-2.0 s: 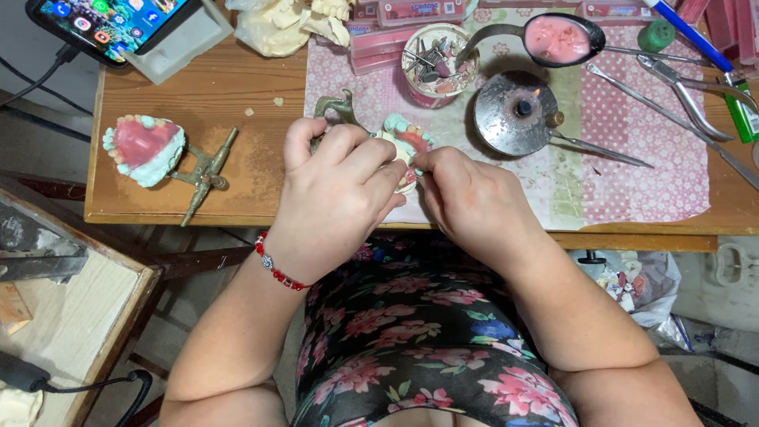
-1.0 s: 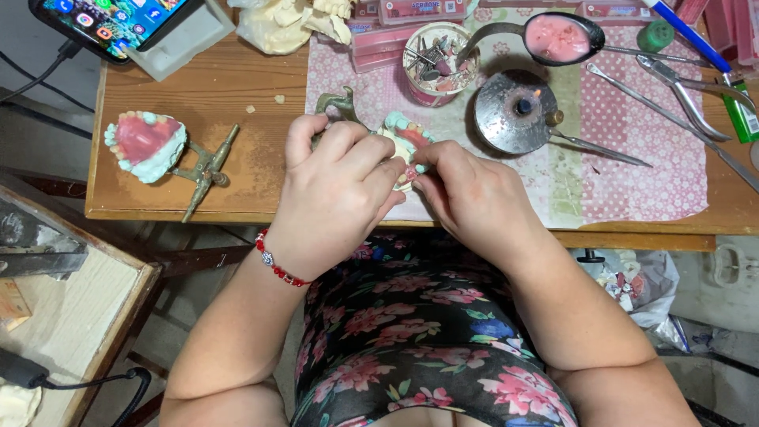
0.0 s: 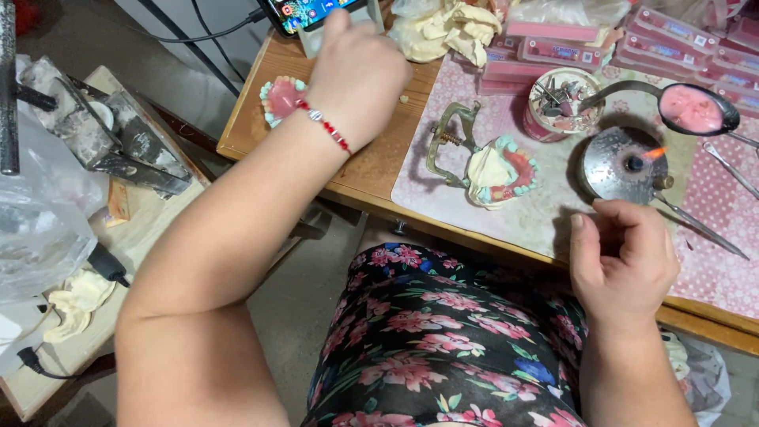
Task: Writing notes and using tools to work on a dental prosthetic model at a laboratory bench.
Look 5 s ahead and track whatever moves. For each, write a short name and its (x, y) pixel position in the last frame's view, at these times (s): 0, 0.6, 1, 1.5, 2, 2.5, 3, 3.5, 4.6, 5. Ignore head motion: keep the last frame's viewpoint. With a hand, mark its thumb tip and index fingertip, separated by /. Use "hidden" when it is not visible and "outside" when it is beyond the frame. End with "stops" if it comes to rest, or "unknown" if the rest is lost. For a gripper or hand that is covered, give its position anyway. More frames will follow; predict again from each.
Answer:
small ivory artificial tooth: (396, 135) (425, 198) (452, 257) (469, 259) (485, 261) (482, 267) (487, 272) (492, 259) (485, 267) (489, 271)
left hand: (364, 85)/(377, 93) (425, 116)/(424, 113) (452, 262)/(458, 246) (469, 265)/(486, 264) (471, 277)/(487, 265) (483, 272)/(486, 261) (488, 275)/(490, 269) (490, 261)/(499, 254) (491, 273)/(496, 261) (494, 270)/(499, 265)
right hand: (584, 214)/(603, 211) (581, 235)/(583, 236) (469, 262)/(454, 250) (479, 274)/(474, 278) (484, 267)/(480, 278) (490, 275)/(482, 275) (492, 273)/(486, 276) (503, 261)/(500, 269) (491, 271)/(489, 271) (489, 276)/(489, 276)

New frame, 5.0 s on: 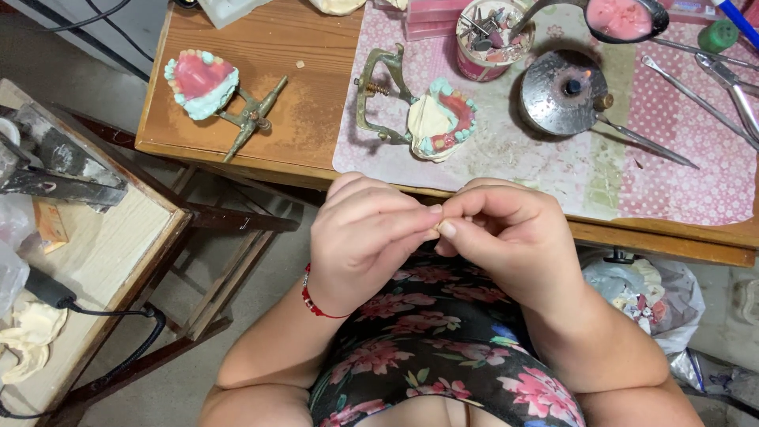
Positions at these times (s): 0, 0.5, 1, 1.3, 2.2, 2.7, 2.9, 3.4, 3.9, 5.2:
small ivory artificial tooth: (439, 225) (441, 233) (446, 239) (450, 238) (437, 240) (441, 235) (440, 231) (451, 226) (443, 223) (445, 225)
left hand: (436, 222)/(438, 214) (437, 224)/(444, 216) (442, 233)/(449, 225) (442, 235)/(452, 226) (437, 237)/(439, 233) (440, 229)/(442, 223) (440, 229)/(442, 218) (445, 235)/(453, 222) (437, 228)/(439, 210) (449, 229)/(448, 215)
right hand: (439, 230)/(439, 230) (441, 233)/(443, 241) (444, 236)/(452, 245) (440, 233)/(450, 242) (438, 241)/(441, 249) (443, 240)/(442, 246) (442, 231)/(439, 240) (448, 222)/(445, 236) (450, 225)/(450, 230) (452, 222)/(452, 235)

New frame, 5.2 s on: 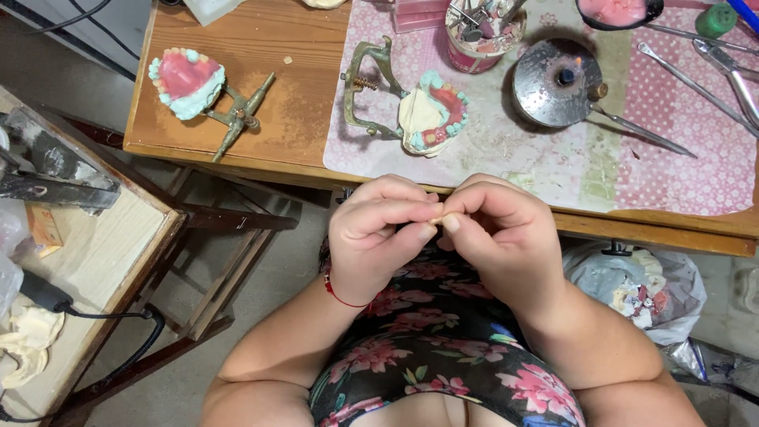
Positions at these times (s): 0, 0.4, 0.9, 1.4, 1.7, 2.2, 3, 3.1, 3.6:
small ivory artificial tooth: (435, 221) (441, 225) (445, 220) (443, 228) (442, 223) (437, 224) (436, 225) (436, 224) (438, 237)
left hand: (439, 224)/(437, 210) (441, 221)/(443, 214) (436, 224)/(444, 218) (438, 223)/(445, 218) (433, 219)/(442, 215) (435, 222)/(438, 213) (438, 222)/(438, 214) (439, 221)/(441, 215) (438, 241)/(438, 229)
right hand: (442, 217)/(443, 230) (443, 212)/(445, 225) (447, 229)/(449, 238) (448, 227)/(452, 235) (445, 229)/(448, 239) (446, 231)/(448, 237) (441, 229)/(445, 239) stops

